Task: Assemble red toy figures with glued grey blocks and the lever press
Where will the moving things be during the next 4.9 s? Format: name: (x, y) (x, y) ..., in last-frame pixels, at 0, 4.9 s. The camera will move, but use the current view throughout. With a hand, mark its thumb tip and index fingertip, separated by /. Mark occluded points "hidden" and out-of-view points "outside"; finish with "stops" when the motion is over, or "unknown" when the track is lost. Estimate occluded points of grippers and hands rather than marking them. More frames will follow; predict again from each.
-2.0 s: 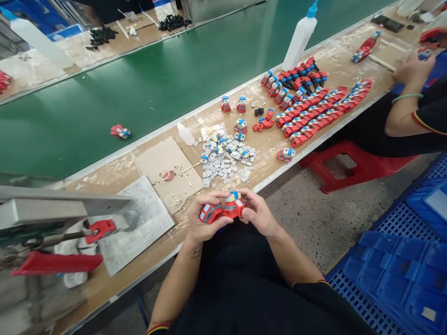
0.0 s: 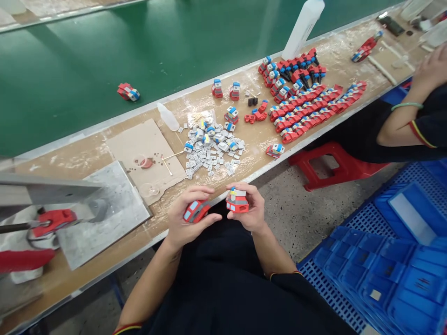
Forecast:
red toy body with blue windows and grey stripe: (196, 211) outside
red toy figure with blue, white and yellow top: (237, 201) outside
left hand: (222, 214)/(210, 199) outside
right hand: (223, 217)/(231, 189) outside

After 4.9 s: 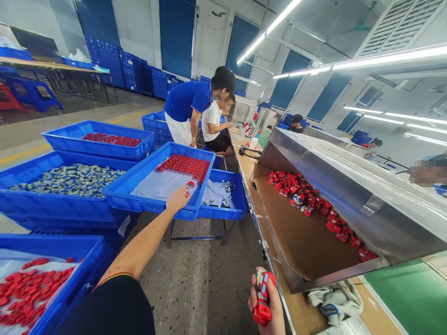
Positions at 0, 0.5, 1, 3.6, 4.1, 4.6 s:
red toy body with blue windows and grey stripe: (187, 194) (186, 190) (185, 193) hidden hidden (303, 293)
red toy figure with blue, white and yellow top: (263, 296) (252, 237) (245, 203) (258, 181) (255, 178) (254, 181)
right hand: (266, 279)/(256, 271) (257, 222)/(247, 227) (253, 195)/(243, 194) (265, 173)/(259, 177) stops

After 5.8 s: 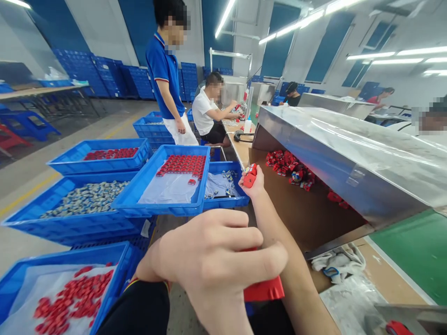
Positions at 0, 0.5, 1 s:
red toy body with blue windows and grey stripe: (261, 282) (273, 312) (255, 279)
red toy figure with blue, white and yellow top: (249, 177) (245, 191) (253, 232)
left hand: (267, 249)/(277, 258) (276, 263)/(291, 277) (279, 292)/(287, 301)
right hand: (258, 165)/(250, 170) (254, 179)/(246, 183) (260, 228)/(246, 241)

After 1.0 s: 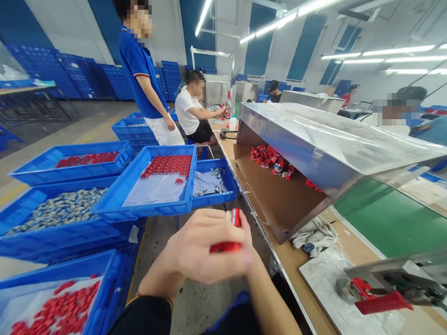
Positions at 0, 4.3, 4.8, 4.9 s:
red toy body with blue windows and grey stripe: (226, 248) (308, 285) (323, 308) (322, 309)
left hand: (246, 256)/(250, 259) (304, 281)/(312, 284) outside/(324, 293) outside/(326, 295)

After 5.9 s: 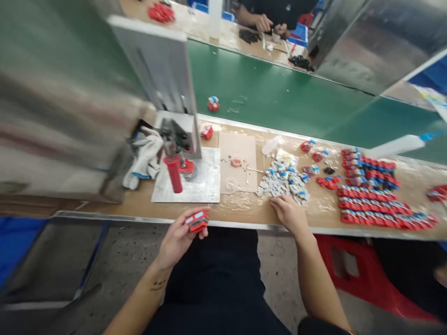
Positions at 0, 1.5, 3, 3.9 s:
red toy body with blue windows and grey stripe: (197, 221) (202, 234) (205, 230) (203, 241)
left hand: (189, 223)/(201, 209) (209, 246)/(211, 226) (211, 237)/(211, 219) (210, 255)/(210, 230)
right hand: (271, 199)/(267, 201) (207, 242)/(204, 242) (217, 239)/(207, 240) (210, 247)/(207, 244)

